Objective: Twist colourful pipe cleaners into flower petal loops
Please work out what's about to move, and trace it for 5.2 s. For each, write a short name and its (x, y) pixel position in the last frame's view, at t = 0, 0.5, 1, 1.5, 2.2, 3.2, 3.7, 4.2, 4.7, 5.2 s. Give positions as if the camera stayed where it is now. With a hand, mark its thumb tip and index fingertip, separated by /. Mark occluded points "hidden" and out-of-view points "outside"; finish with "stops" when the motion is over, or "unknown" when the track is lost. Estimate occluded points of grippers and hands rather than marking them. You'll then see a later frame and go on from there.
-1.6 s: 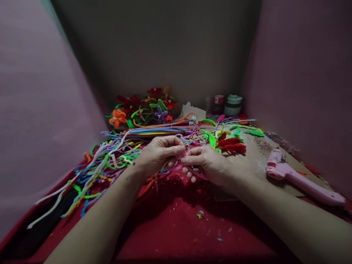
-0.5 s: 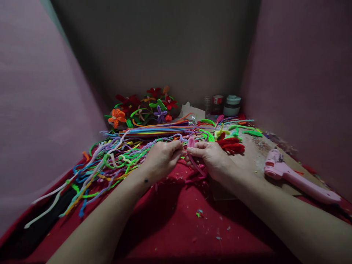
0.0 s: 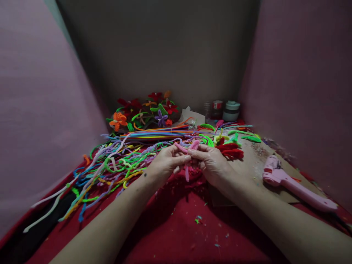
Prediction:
light pink pipe cleaner: (188, 150) (186, 150) (185, 150) (186, 150) (185, 150) (186, 150) (188, 150) (191, 151) (195, 151) (192, 151)
left hand: (193, 157)/(192, 154) (191, 154)/(188, 159) (191, 151)/(188, 159) (188, 155)/(189, 159) (191, 153)/(187, 159) (190, 152)/(187, 157) (187, 154)/(186, 153) (188, 153)/(186, 160) (188, 163)/(189, 166) (191, 156)/(191, 167)
right hand: (189, 150)/(189, 152) (190, 149)/(190, 154) (190, 151)/(189, 154) (190, 153)/(189, 156) (191, 147)/(193, 152) (189, 150)/(188, 152) (187, 154)/(187, 158) (189, 152)/(188, 158) (191, 157)/(195, 162) (190, 154)/(193, 159)

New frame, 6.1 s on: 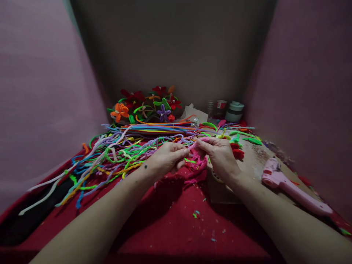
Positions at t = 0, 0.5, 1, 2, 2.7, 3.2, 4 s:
light pink pipe cleaner: (194, 146) (195, 148) (200, 157) (200, 164) (204, 166) (201, 164) (198, 166)
left hand: (194, 151)/(190, 160) (190, 155)/(185, 164) (194, 162)/(187, 173) (195, 165)/(187, 174) (194, 170)/(188, 171) (194, 169)/(189, 172) (156, 152)/(156, 153)
right hand: (197, 141)/(196, 147) (218, 125)/(209, 133) (162, 212)/(176, 216) (157, 227)/(169, 227) (159, 223)/(171, 231) (160, 221)/(170, 231) (158, 220)/(172, 225)

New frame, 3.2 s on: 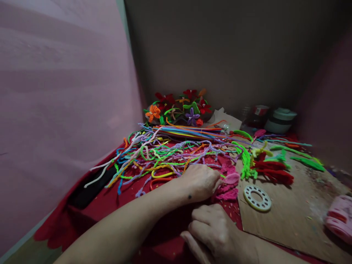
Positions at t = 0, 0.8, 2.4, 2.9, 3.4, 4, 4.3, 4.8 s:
light pink pipe cleaner: (230, 178) (242, 195) stops
purple pipe cleaner: hidden hidden (228, 140) (241, 123) (215, 159) (200, 178) (196, 177) (206, 153)
left hand: (224, 183)/(216, 184) (183, 156)/(183, 156) (196, 171)/(200, 161) (198, 158)/(199, 155) (192, 131)/(198, 137) (183, 126)/(190, 128) (185, 127)/(190, 131) (202, 145)/(203, 148)
right hand: (187, 232)/(195, 245) (185, 230)/(198, 240) (238, 147)/(236, 148) (249, 129)/(243, 132) (220, 176)/(216, 182) (218, 206)/(213, 216) (215, 217)/(213, 231) (251, 172)/(244, 174)

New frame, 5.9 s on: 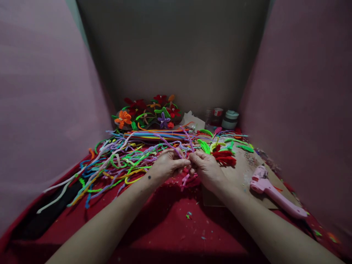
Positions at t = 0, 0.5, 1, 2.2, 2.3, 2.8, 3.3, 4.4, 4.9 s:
purple pipe cleaner: (187, 155) (185, 154) (182, 152) (180, 157) (181, 156) (183, 156) (183, 156) (185, 163) (184, 166)
left hand: (191, 161)/(185, 164) (189, 158)/(185, 158) (188, 155)/(185, 160) (187, 154)/(182, 160) (188, 156)/(183, 161) (191, 158)/(184, 164) (189, 159)/(184, 166) (185, 168)/(185, 168) (188, 168)/(183, 173)
right hand: (189, 154)/(189, 162) (188, 160)/(188, 164) (186, 163)/(184, 166) (183, 166)/(183, 170) (184, 166)/(183, 169) (185, 167)/(186, 171) (186, 167)/(186, 170) (188, 171)/(190, 174) (191, 171)/(190, 178)

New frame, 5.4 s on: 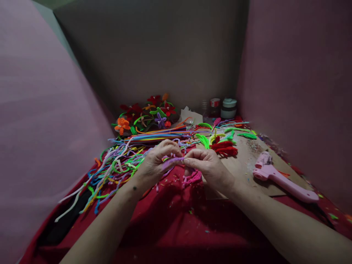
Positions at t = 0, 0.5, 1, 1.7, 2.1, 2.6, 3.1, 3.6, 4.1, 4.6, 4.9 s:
purple pipe cleaner: (176, 161) (180, 151) (178, 152) (176, 159) (180, 164) (181, 165) (181, 162) (185, 154) (185, 153) (185, 156) (187, 158)
left hand: (182, 160)/(183, 160) (183, 154)/(179, 161) (181, 155)/(177, 161) (179, 163)/(175, 169) (181, 167)/(177, 171) (179, 164)/(177, 167) (181, 163)/(179, 167) (181, 162)/(180, 167) (184, 163)/(179, 166) (187, 157)/(181, 159) (187, 160)/(184, 162)
right hand: (183, 160)/(185, 167) (184, 158)/(183, 163) (182, 157)/(183, 162) (185, 157)/(180, 157) (182, 164)/(180, 169) (180, 170)/(183, 174) (181, 170)/(183, 175) (187, 156)/(192, 160) (187, 155)/(190, 157) (185, 158)/(191, 161) (188, 162)/(191, 164)

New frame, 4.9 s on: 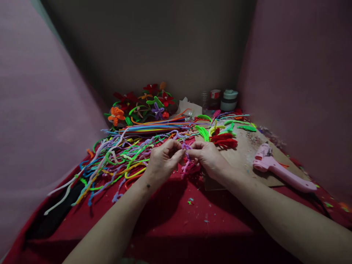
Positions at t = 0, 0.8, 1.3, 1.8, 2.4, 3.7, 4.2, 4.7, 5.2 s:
left hand: (187, 151)/(183, 152) (188, 157)/(187, 158) (191, 161)/(191, 162) (189, 150)/(186, 157) (190, 151)/(186, 155) (194, 163)/(189, 161) (192, 154)/(187, 159) (193, 152)/(189, 157) (187, 151)/(186, 160)
right hand: (187, 153)/(191, 155) (187, 155)/(191, 157) (188, 156)/(192, 158) (186, 149)/(192, 152) (189, 151)/(193, 154) (193, 149)/(197, 150) (190, 149)/(193, 150) (191, 141)/(195, 148) (187, 146)/(189, 150)

